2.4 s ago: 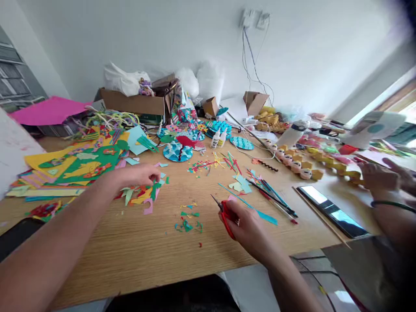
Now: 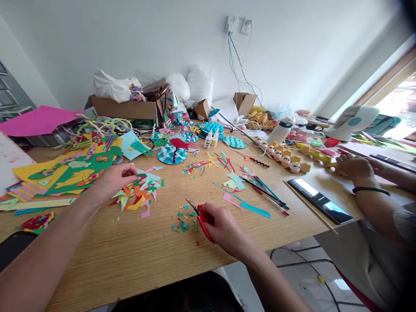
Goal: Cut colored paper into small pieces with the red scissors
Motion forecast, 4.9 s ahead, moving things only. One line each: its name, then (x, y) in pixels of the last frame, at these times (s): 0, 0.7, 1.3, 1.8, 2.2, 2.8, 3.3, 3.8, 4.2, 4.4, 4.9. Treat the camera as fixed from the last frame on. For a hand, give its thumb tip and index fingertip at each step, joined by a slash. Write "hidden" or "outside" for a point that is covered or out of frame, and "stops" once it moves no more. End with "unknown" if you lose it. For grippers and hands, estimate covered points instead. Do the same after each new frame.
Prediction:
red scissors: (201, 219) (213, 229) (223, 228) (237, 230) (242, 227) (227, 202) (207, 204) (202, 227) (201, 226) (200, 226) (201, 230)
small green paper piece: (135, 176) (201, 195) (217, 197) (227, 201) (232, 198) (212, 211) (192, 202) (190, 197) (191, 200) (191, 200) (189, 203)
left hand: (143, 177)/(139, 178) (202, 195)/(195, 195) (219, 201)/(210, 201) (230, 197)/(227, 198) (235, 197)/(231, 200) (215, 209)/(210, 215) (195, 203)/(193, 208) (192, 199)/(189, 201) (195, 202)/(192, 205) (196, 203)/(192, 206) (193, 204)/(189, 207)
right hand: (200, 219)/(205, 225) (202, 223)/(214, 235) (212, 219)/(216, 234) (225, 221)/(234, 235) (236, 223)/(248, 237) (211, 208)/(219, 206) (195, 206)/(203, 208) (190, 223)/(204, 229) (189, 222)/(202, 229) (189, 223)/(204, 229) (189, 226)/(205, 236)

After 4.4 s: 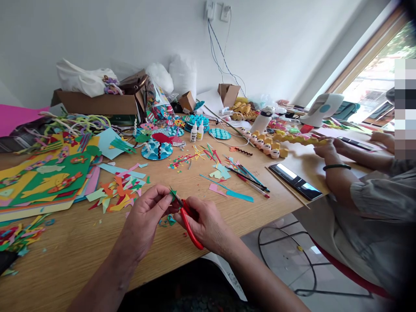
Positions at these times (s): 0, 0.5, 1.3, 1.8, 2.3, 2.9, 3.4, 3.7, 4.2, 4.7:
red scissors: (185, 218) (186, 221) (182, 224) (183, 226) (184, 227) (182, 227) stops
small green paper piece: (173, 193) (172, 197) (166, 200) (167, 203) (167, 206) (163, 203) (165, 206) (164, 206) (162, 205) (165, 207)
left hand: (178, 196)/(174, 199) (175, 198)/(172, 200) (166, 200)/(166, 203) (169, 203)/(170, 206) (167, 202)/(167, 205) (165, 205)/(165, 206) (167, 209)/(171, 212) (166, 208)/(167, 210) (163, 204)/(163, 206) (167, 211)/(171, 214)
right hand: (173, 216)/(189, 220) (173, 220)/(191, 226) (170, 225)/(188, 229) (170, 227)/(188, 229) (171, 228)/(190, 232) (169, 229)/(188, 234) (168, 232)/(186, 235) (170, 231)/(188, 235) (169, 231)/(189, 235) (168, 234)/(187, 235)

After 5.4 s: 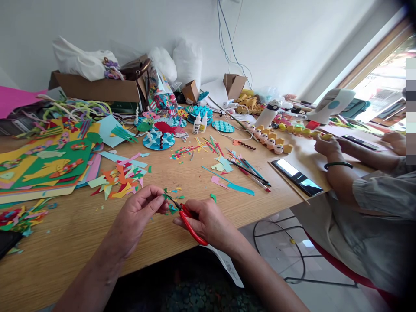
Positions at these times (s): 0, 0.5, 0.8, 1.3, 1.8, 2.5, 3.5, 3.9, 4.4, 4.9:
red scissors: (185, 218) (183, 219) (183, 217) (184, 219) (184, 218) (185, 220) (191, 214) (199, 204) (216, 194) (215, 195)
small green paper piece: (166, 196) (167, 197) (167, 197) (167, 196) (168, 198) (168, 199) (174, 158) (175, 155) hidden hidden
left hand: (166, 197)/(166, 199) (168, 196)/(168, 198) (170, 196)/(171, 199) (168, 195)/(168, 197) (167, 196)/(168, 198) (168, 199)/(169, 201) (175, 161)/(175, 161) (173, 155)/(175, 158) (186, 175)/(187, 178) (193, 195)/(194, 202)
right hand: (172, 221)/(192, 224) (169, 221)/(186, 221) (169, 221)/(187, 221) (171, 222)/(191, 224) (170, 223)/(189, 226) (172, 225)/(190, 227) (186, 212)/(196, 215) (195, 204)/(204, 207) (215, 196)/(218, 198) (218, 200)/(218, 198)

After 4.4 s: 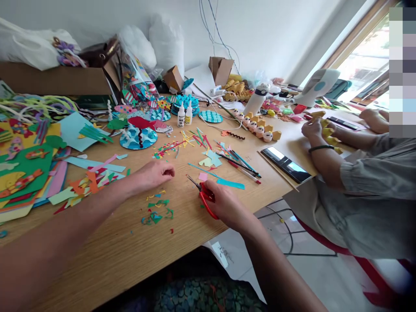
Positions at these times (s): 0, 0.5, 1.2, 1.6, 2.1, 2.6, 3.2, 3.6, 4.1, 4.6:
red scissors: (203, 194) (203, 195) (207, 183) (204, 186) (206, 191) (209, 194) (206, 220) (207, 220) (207, 219) (187, 196)
green paper scrap: hidden hidden (195, 190) (193, 196) (187, 194) (187, 192) (190, 190) (192, 192) (188, 195) (168, 203)
left hand: (170, 176)/(172, 179) (177, 200)/(179, 206) (184, 196)/(187, 190) (189, 193)/(196, 194) (188, 196)/(188, 200) (187, 197)/(183, 200) (190, 194)/(188, 197) (193, 195)/(192, 199) (192, 196)/(188, 199) (174, 204)/(171, 207)
right hand: (203, 196)/(206, 199) (206, 200)/(206, 198) (192, 196)/(197, 184) (191, 205)/(194, 189) (189, 201)/(195, 190) (197, 194)/(203, 198) (195, 215)/(212, 224) (196, 216)/(212, 224) (196, 218)/(212, 227) (172, 204)/(179, 200)

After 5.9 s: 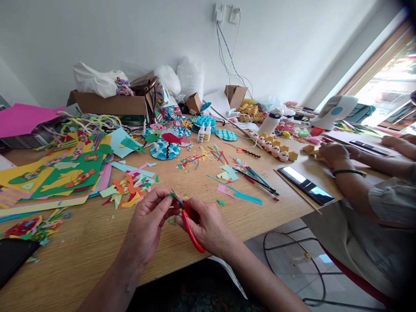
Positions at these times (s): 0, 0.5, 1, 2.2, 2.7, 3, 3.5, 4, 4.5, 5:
red scissors: (187, 221) (188, 223) hidden (190, 227) (190, 228) (189, 228) (191, 202) (195, 199) (198, 199) (194, 201)
green paper scrap: (172, 196) (174, 198) (173, 200) (173, 203) (171, 204) (171, 204) (174, 211) (182, 207) (187, 203) (187, 207)
left hand: (176, 197)/(175, 198) (177, 200)/(176, 202) (175, 201)/(172, 201) (173, 206)/(174, 206) (171, 203)/(170, 204) (170, 203)/(169, 205) (175, 208)/(172, 215) (183, 207)/(182, 212) (192, 207)/(189, 211) (191, 210)/(191, 211)

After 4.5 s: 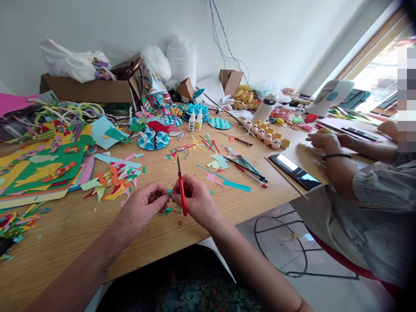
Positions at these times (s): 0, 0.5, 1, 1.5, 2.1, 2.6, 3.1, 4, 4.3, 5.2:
red scissors: (182, 188) (178, 191) (181, 209) (176, 212) (178, 214) (189, 210) (204, 199) (209, 188) (208, 189) (196, 186)
green paper scrap: (170, 193) (170, 197) (163, 193) (160, 193) (156, 195) (167, 158) (169, 153) hidden hidden hidden
tiny green paper scrap: (208, 191) (208, 191) (208, 191) (208, 191) (208, 191) (208, 191) hidden hidden hidden (179, 193)
left hand: (174, 197)/(171, 201) (174, 200)/(174, 201) (164, 192)/(163, 195) (162, 193)/(164, 194) (158, 196)/(157, 199) (166, 160)/(165, 163) (168, 155)/(170, 158) (182, 166)/(185, 168) (192, 183)/(196, 187) (178, 191)/(177, 195)
right hand: (168, 196)/(176, 194) (174, 195)/(177, 195) (169, 209)/(183, 210) (163, 214)/(183, 215) (165, 217)/(184, 219) (181, 210)/(194, 213) (202, 201)/(208, 203) (212, 190)/(210, 189) (210, 189)/(210, 190) (181, 195)/(188, 190)

